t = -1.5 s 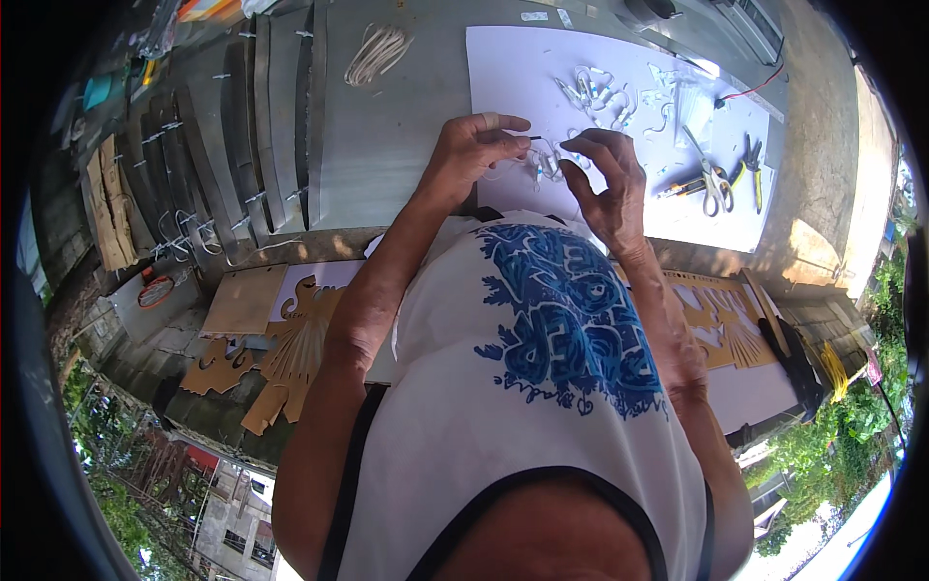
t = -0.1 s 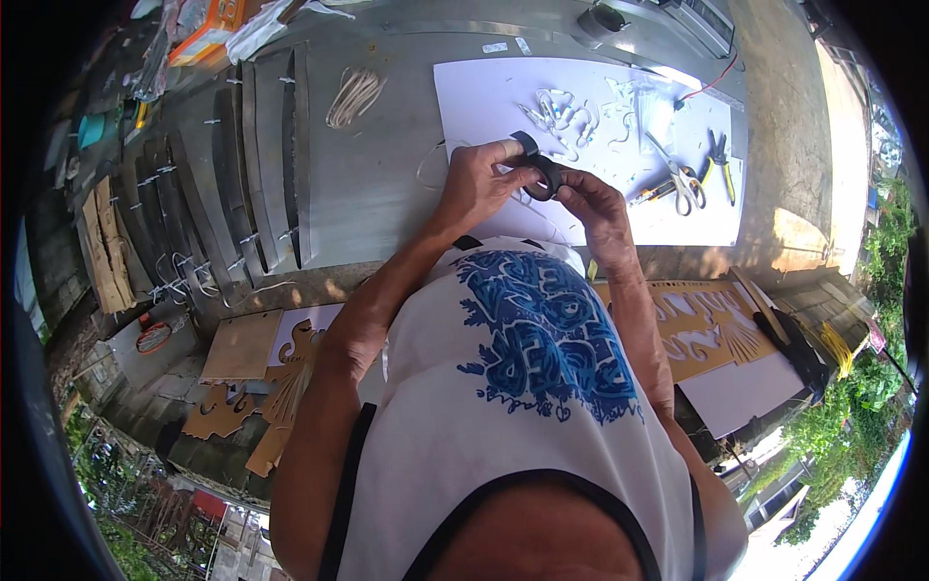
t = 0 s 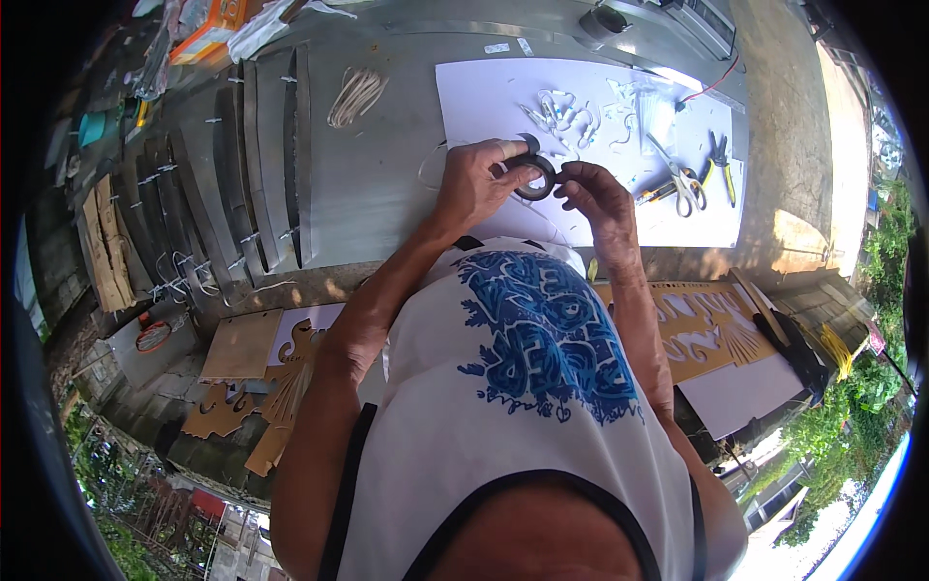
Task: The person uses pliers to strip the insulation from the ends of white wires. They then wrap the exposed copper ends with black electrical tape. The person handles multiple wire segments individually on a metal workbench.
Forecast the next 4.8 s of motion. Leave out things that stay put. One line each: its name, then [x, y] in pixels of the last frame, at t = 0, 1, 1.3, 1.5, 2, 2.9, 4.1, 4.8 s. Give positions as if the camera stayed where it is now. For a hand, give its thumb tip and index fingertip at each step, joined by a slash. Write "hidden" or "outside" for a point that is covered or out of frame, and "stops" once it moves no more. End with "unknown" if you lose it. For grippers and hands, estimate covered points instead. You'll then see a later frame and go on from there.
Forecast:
black electrical tape roll: [533, 177] [540, 181] [534, 197] [522, 219] [528, 247] [515, 245] [502, 238] [502, 223]
scissors with pale handles: [679, 180] [679, 180] [679, 180] [679, 180] [679, 180] [677, 170] [593, 253] [589, 259]
left hand: [536, 176]/[531, 153] [549, 211]/[561, 149] [550, 215]/[557, 154] [538, 225]/[545, 177] [544, 251]/[564, 190] [529, 244]/[571, 157] [537, 251]/[581, 145] [529, 237]/[569, 139]
right hand: [568, 182]/[560, 176] [586, 176]/[583, 173] [586, 185]/[584, 181] [582, 191]/[577, 188] [591, 160]/[571, 189] [680, 192]/[692, 175] [616, 289]/[594, 251] [601, 290]/[597, 252]

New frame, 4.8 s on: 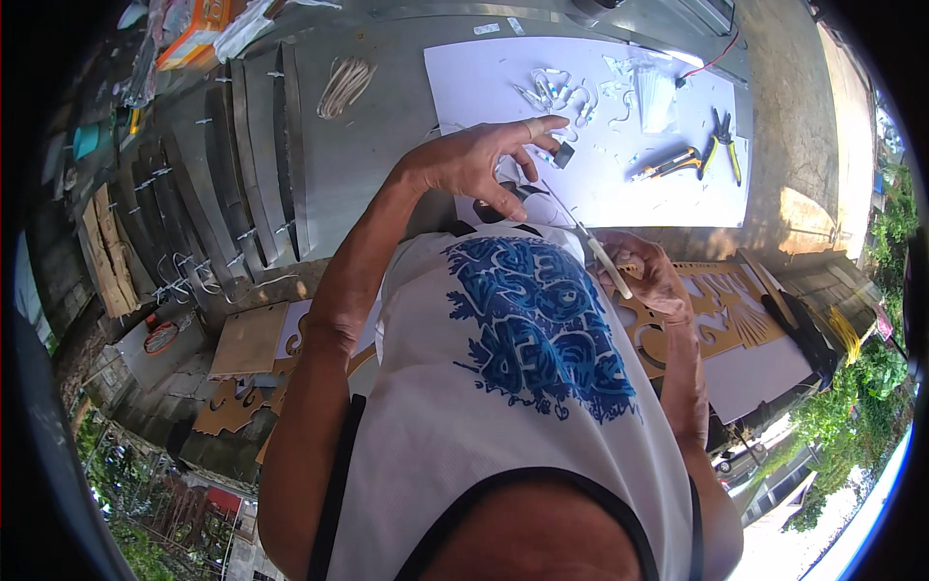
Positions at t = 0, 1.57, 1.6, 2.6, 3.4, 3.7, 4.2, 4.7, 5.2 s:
black electrical tape roll: [493, 206] [585, 154] stops
scissors with pale handles: [589, 241] [659, 166] stops
small piece of black tape: [563, 154] [500, 173] [493, 170] [485, 132] [488, 126] [484, 118] [489, 108] stops
white wire with small LED modules: hidden [482, 160] [481, 158] [497, 165] [501, 163] [500, 156] stops
left hand: [525, 220]/[564, 117] [413, 132]/[409, 119] [416, 138]/[410, 125] [452, 127]/[462, 126] [464, 131]/[464, 136] [463, 121]/[463, 126] [474, 126]/[479, 128] [462, 127]/[466, 118] [475, 136]/[472, 134]
right hand: [604, 272]/[598, 234] [513, 179]/[512, 173] [506, 176]/[505, 169] [497, 133]/[494, 131] [499, 130]/[495, 128] [499, 121]/[495, 118] [507, 114]/[499, 112] stops

